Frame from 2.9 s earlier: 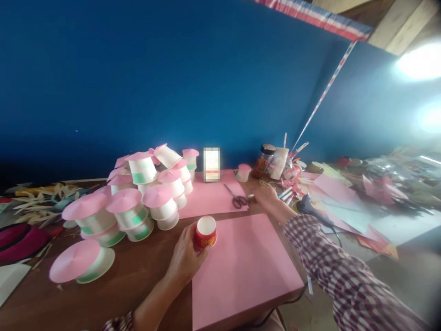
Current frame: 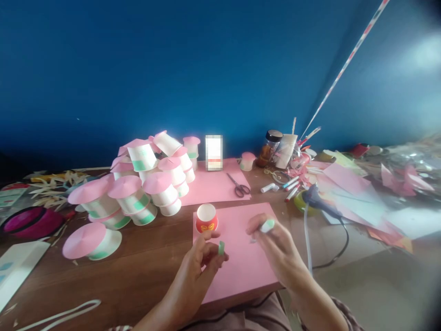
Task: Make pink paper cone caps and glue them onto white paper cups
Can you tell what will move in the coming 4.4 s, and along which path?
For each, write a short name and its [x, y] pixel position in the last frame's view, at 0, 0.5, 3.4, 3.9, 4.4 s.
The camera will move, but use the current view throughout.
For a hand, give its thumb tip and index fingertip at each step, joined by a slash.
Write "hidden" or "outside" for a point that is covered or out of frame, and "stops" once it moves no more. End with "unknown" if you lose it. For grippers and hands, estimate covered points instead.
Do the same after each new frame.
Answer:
white marker with green end: [264, 228] [247, 241] [237, 194] stops
green marker cap: [221, 247] [235, 244] [259, 185] stops
left hand: [222, 253]/[221, 236] [219, 248]/[215, 221] unknown
right hand: [254, 229]/[251, 230] [243, 237]/[235, 239] [241, 190]/[240, 192] stops

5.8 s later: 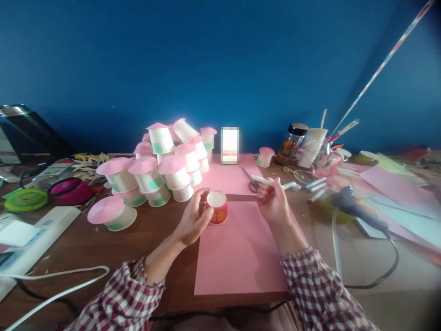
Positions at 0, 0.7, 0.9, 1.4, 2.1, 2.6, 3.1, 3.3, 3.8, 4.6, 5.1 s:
left hand: [211, 205]/[209, 190] [193, 193]/[200, 189] [194, 193]/[199, 188] [220, 216]/[215, 192] [221, 216]/[216, 194] [221, 216]/[216, 195] [222, 217]/[216, 193] [224, 219]/[213, 191] [224, 212]/[210, 191] stops
right hand: [276, 176]/[269, 181] [272, 177]/[266, 182] [271, 177]/[265, 182] [270, 177]/[264, 182] [269, 177]/[263, 182] [268, 178]/[264, 184] [269, 178]/[263, 184] [267, 177]/[263, 184] stops

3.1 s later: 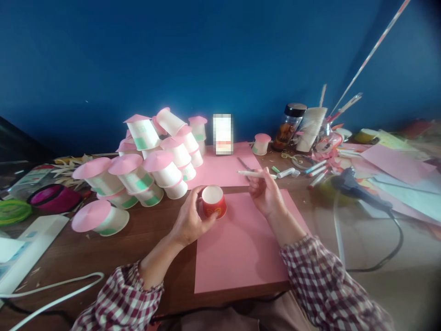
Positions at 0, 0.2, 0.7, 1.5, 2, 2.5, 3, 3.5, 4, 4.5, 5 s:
white marker with green end: [256, 175] [256, 175] [255, 175] [254, 176] [254, 176] [253, 173] [261, 169] [233, 157] [184, 177] [181, 194] [182, 196]
left hand: [218, 212]/[210, 188] [220, 214]/[206, 185] [219, 207]/[202, 186] [218, 207]/[203, 187] [219, 208]/[205, 187] [215, 206]/[205, 190] [212, 207]/[212, 198] [208, 210]/[210, 198] [205, 219]/[212, 200] [210, 224]/[214, 201] [208, 223]/[213, 199]
right hand: [265, 166]/[260, 174] [264, 166]/[260, 173] [263, 167]/[258, 173] [262, 168]/[257, 174] [262, 168]/[256, 173] [261, 167]/[257, 171] [268, 162]/[265, 168] [232, 148]/[237, 154] [180, 174]/[187, 179] [176, 196]/[185, 197] [178, 198]/[186, 200]

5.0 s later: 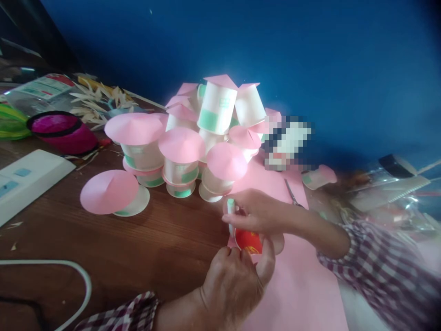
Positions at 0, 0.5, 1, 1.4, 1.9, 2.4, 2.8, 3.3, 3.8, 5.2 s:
red paper cup: [254, 241] [254, 241] [255, 240] [256, 238] [257, 237] [257, 236] [257, 237] [257, 236] [263, 238] [270, 248]
white marker with green end: [231, 216] [230, 219] [230, 215] [233, 209] [241, 200] [245, 199] [253, 197] [266, 202] [290, 216] [301, 288]
left hand: [247, 263]/[267, 238] [244, 265]/[267, 238] [244, 266]/[265, 240] [245, 265]/[265, 240] [245, 263]/[264, 238] [245, 262]/[264, 239] [244, 259]/[265, 239] [245, 255]/[263, 238] [250, 251]/[264, 236] [261, 260]/[266, 233]
right hand: [226, 218]/[233, 223] [227, 221]/[235, 227] [226, 217]/[238, 222] [229, 211]/[231, 213] [235, 201]/[242, 208] [243, 199]/[249, 205] [249, 195]/[256, 202] [266, 198]/[267, 204] [285, 216]/[281, 217] [299, 289]/[293, 281]

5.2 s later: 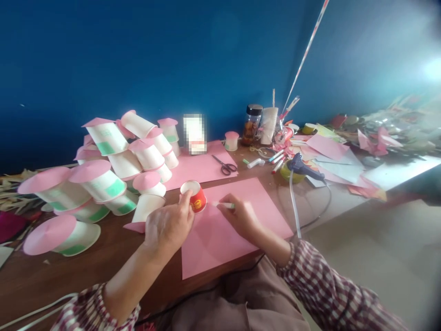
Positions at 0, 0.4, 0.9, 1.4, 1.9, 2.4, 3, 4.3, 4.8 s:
white marker with green end: [225, 205] [223, 213] [189, 233] [185, 221] [185, 218] [186, 218] [205, 225] [186, 227] [187, 217]
left hand: [187, 206]/[189, 191] [183, 204]/[189, 191] [178, 204]/[191, 192] [179, 206]/[187, 191] [175, 208]/[186, 192] stops
right hand: [220, 206]/[221, 205] [220, 215]/[220, 213] [192, 242]/[191, 240] [189, 231]/[186, 232] [189, 229]/[184, 229] [191, 228]/[187, 228] [206, 228]/[201, 224] [195, 236]/[190, 237] [194, 227]/[191, 231]

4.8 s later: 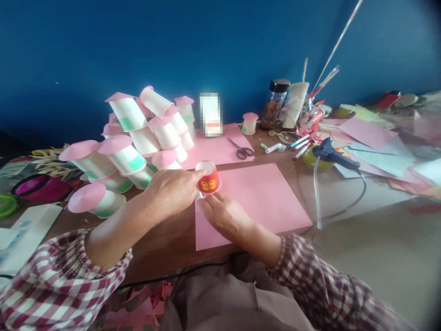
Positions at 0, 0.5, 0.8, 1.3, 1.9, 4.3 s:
red paper cup: [207, 177] [208, 177] [208, 177] [208, 177] [204, 182] [242, 169]
white marker with green end: [201, 195] [199, 195] [201, 195] [232, 194] [218, 153] [261, 149]
left hand: [189, 183]/[202, 172] [189, 183]/[203, 172] [187, 183]/[201, 172] [186, 183]/[201, 171] [198, 183]/[205, 171] [179, 190]/[153, 179]
right hand: [208, 205]/[204, 208] [208, 204]/[203, 206] [211, 204]/[206, 207] [236, 199]/[230, 194] [208, 183]/[216, 156] [248, 167]/[260, 148]

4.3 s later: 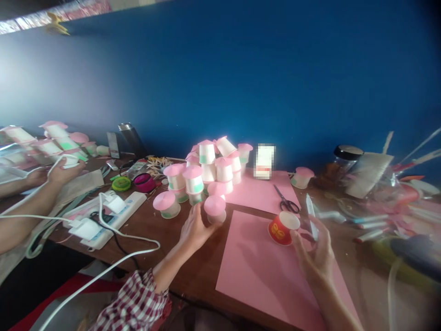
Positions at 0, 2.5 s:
white paper cup with pink cone cap: [215, 210] [193, 148]
left hand: [220, 221]/[205, 203] [194, 150]/[187, 146]

